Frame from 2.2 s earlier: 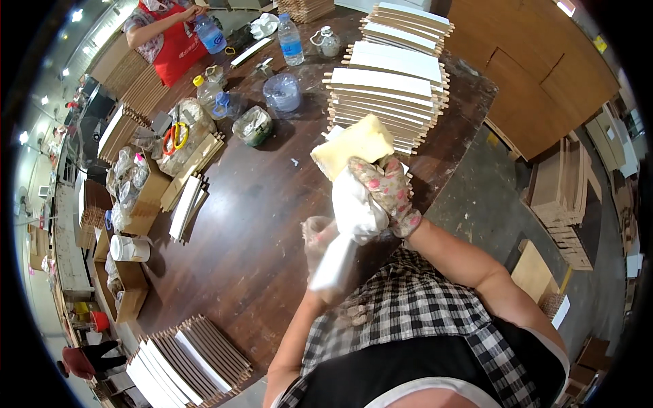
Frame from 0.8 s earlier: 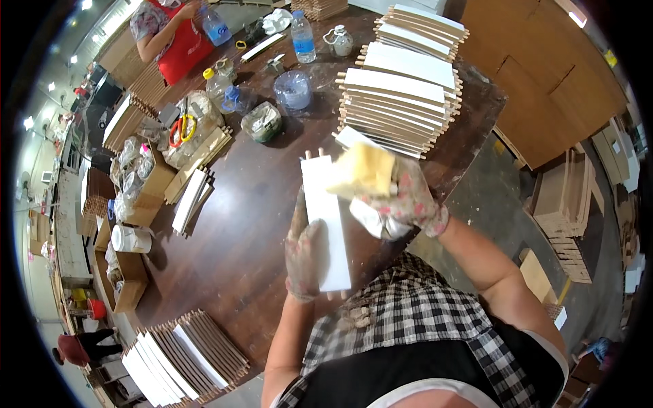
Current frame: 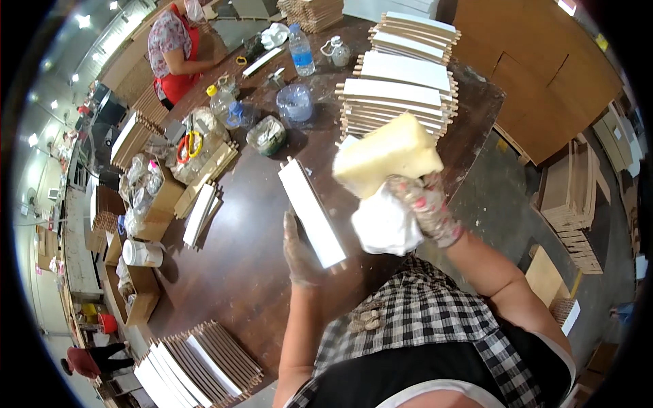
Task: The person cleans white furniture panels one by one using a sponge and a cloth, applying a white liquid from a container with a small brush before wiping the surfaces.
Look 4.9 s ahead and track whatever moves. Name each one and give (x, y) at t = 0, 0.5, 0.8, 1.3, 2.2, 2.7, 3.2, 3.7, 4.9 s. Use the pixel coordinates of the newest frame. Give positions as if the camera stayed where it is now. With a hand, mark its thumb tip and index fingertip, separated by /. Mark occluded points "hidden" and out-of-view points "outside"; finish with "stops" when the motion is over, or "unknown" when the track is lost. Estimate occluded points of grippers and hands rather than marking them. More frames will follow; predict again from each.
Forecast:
white panel with wooden dowels: (312, 213) (347, 224) (337, 230) (326, 231) (310, 231) (310, 231) (308, 230) (313, 231) (318, 211)
yellow sponge: (388, 154) (329, 132) (319, 177) (350, 173) (398, 205) (382, 238) (370, 246) (368, 252) (335, 254)
white cloth: (387, 223) (360, 180) (359, 200) (356, 238) (414, 257) (397, 274) (390, 277) (382, 279) (346, 291)
left hand: (288, 214)/(307, 199) (325, 227)/(349, 218) (314, 218)/(333, 204) (335, 206)/(347, 192) (292, 224)/(296, 213) (298, 222)/(290, 210) (293, 219)/(290, 210) (297, 218)/(300, 214) (293, 199)/(320, 197)
right hand: (404, 188)/(386, 165) (330, 157)/(329, 118) (311, 200)/(318, 156) (377, 200)/(358, 168) (405, 223)/(397, 190) (390, 265)/(376, 220) (377, 267)/(364, 227) (371, 271)/(359, 240) (343, 283)/(324, 239)

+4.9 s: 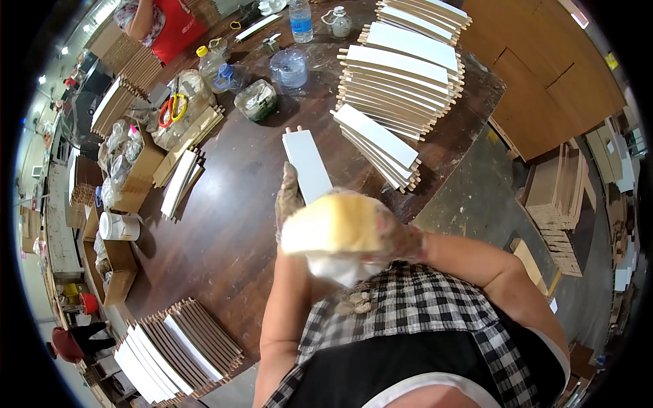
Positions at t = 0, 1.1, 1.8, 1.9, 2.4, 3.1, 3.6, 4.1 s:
white panel with wooden dowels: (311, 178) (308, 201) (308, 212) (304, 210) (285, 210) (237, 212) (246, 221) (250, 259)
yellow sponge: (332, 225) (413, 148) (407, 167) (405, 174) (362, 256) (351, 274) (405, 189) (373, 174)
white cloth: (342, 268) (406, 214) (408, 228) (408, 233) hidden hidden (402, 243) (387, 224)
left hand: (285, 164)/(314, 164) (293, 180)/(296, 173) (294, 187)/(316, 168) (287, 185)/(309, 166) (262, 185)/(279, 165) (227, 199)/(244, 167) (250, 196)/(269, 171) (258, 229)/(255, 216)
right hand: (338, 258)/(321, 208) (415, 170)/(412, 148) (412, 190)/(411, 160) (414, 195)/(408, 166) (379, 273)/(356, 226) (361, 289)/(346, 248) (411, 217)/(405, 180) (388, 185)/(374, 172)

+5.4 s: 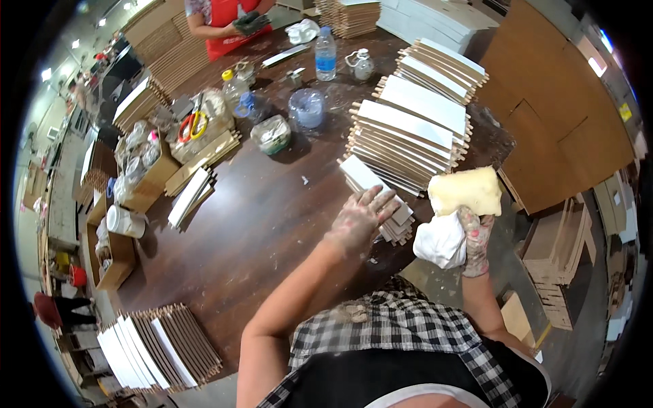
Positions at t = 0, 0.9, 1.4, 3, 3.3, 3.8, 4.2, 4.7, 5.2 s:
white panel with wooden dowels: (374, 188) (295, 249) (302, 254) (280, 227) (278, 228) (283, 229) (283, 230) (318, 251) (320, 258)
yellow sponge: (465, 192) (331, 270) (337, 201) (351, 284) (345, 289) (364, 276) (374, 262) (398, 177) (379, 186)
white cloth: (441, 242) (344, 301) (345, 247) hidden hidden hidden (371, 289) (388, 240) (386, 247)
left hand: (378, 223)/(397, 201) (287, 242)/(291, 228) (298, 250)/(295, 234) (267, 213)/(269, 199) (267, 214)/(267, 199) (268, 214)/(266, 197) (265, 217)/(270, 200) (296, 236)/(316, 221) (302, 246)/(311, 225)
right hand: (460, 211)/(473, 188) (339, 291)/(329, 253) (335, 229)/(334, 200) (353, 294)/(347, 262) (347, 303)/(340, 263) (367, 291)/(355, 260) (385, 281)/(378, 239) (388, 211)/(395, 177) (374, 213)/(379, 180)

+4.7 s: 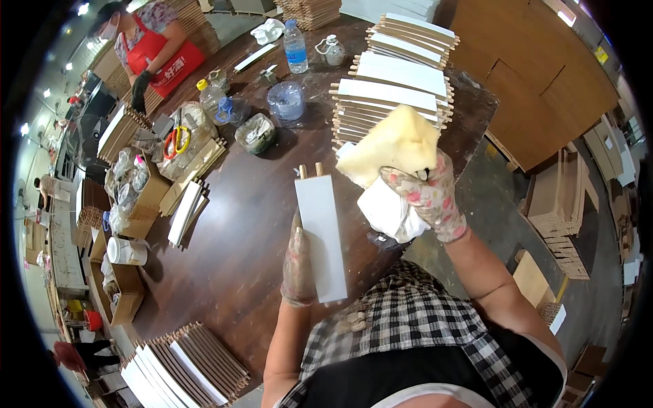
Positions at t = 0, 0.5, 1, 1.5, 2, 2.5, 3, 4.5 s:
white panel with wooden dowels: (322, 238) (325, 245) (316, 246) (340, 259) (312, 203) (301, 225) (345, 258) (325, 241)
yellow sponge: (390, 146) (372, 159) (395, 136) (326, 202) (314, 232) (413, 174) (382, 192) (357, 190)
white cloth: (392, 211) (392, 220) (401, 200) (335, 246) (325, 263) (399, 232) (389, 253) (377, 236)
left hand: (298, 227)/(315, 210) (305, 236)/(311, 214) (295, 233)/(322, 222) (314, 213)/(345, 203) (294, 204)/(325, 199) (298, 230)/(303, 217) (296, 235)/(317, 214) (313, 234)/(303, 204)
right hand: (386, 181)/(387, 147) (372, 187)/(371, 153) (390, 157)/(388, 136) (324, 241)/(321, 192) (313, 267)/(309, 212) (409, 196)/(411, 176) (393, 206)/(374, 192) (356, 218)/(352, 183)

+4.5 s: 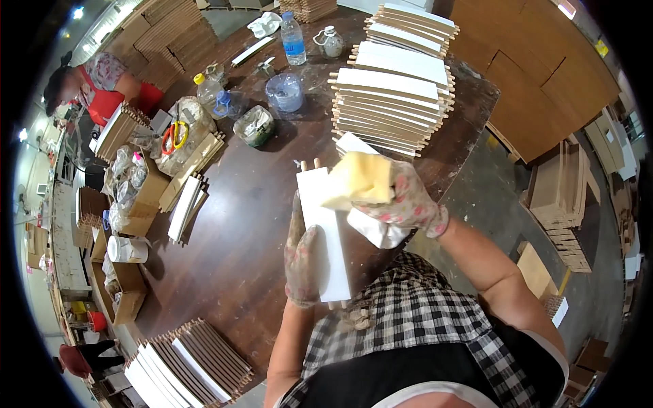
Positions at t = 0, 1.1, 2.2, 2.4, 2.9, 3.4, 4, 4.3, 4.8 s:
white panel with wooden dowels: (324, 234) (295, 202) (313, 205) (307, 210) (325, 222) (330, 227) (320, 230) (293, 245) (194, 351)
yellow sponge: (356, 181) (403, 183) (315, 281) (365, 172) (326, 164) (326, 169) (358, 151) (352, 169) (317, 192)
white cloth: (377, 227) (407, 240) (377, 235) (370, 234) (350, 223) (352, 234) (376, 212) (375, 222) (354, 230)
left hand: (312, 227)/(301, 196) (268, 197)/(287, 178) (291, 204)/(314, 191) (294, 214)/(301, 195) (321, 228)/(318, 196) (328, 232)/(325, 199) (297, 220)/(312, 206) (293, 248)/(267, 227) (203, 356)/(168, 356)
right hand: (356, 209)/(351, 173) (429, 198)/(404, 175) (325, 297)/(309, 257) (371, 211)/(363, 171) (329, 201)/(334, 150) (330, 203)/(334, 162) (359, 178)/(359, 135) (361, 193)/(359, 164) (332, 202)/(320, 183)

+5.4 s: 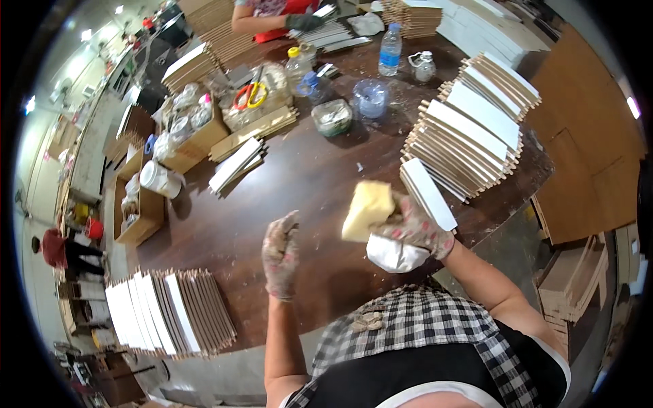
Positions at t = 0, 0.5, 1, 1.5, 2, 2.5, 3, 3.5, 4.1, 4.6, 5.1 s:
yellow sponge: (367, 210) (318, 211) (312, 204) (351, 139) (339, 148) (313, 146) (316, 147) (296, 179) (277, 202) (280, 199) (283, 197)
white cloth: (396, 253) (370, 212) (398, 107) (396, 110) (406, 99) (387, 164) (401, 112) (359, 155) (322, 167) (337, 166) (337, 168)
clear bluish cut-bottle cover: (370, 99) (370, 99) (370, 100) (364, 100) (366, 91) (349, 156) (360, 192) stops
small cup of white liquid: hidden hidden hidden hidden (355, 101) (355, 101) (364, 107) (317, 152) (285, 174) stops
small brush: hidden hidden hidden hidden hidden (347, 91) hidden hidden (277, 174) (296, 161) (296, 167)
left hand: (297, 230)/(295, 215) (328, 226)/(312, 202) (320, 209)/(312, 193) (352, 140)/(345, 129) (340, 150)/(332, 135) (305, 148)/(307, 142) (306, 148)/(312, 143) (283, 178)/(293, 169) (263, 205)/(274, 190) (286, 202)/(276, 192) (291, 201)/(274, 192)
right hand: (371, 229)/(364, 198) (335, 186)/(331, 176) (373, 106)/(370, 77) (373, 112)/(363, 80) (382, 99)/(366, 67) (365, 165)/(335, 130) (375, 112)/(373, 95) (331, 156)/(332, 144) (300, 170)/(298, 170) (305, 161)/(315, 157) (306, 165)/(316, 158)

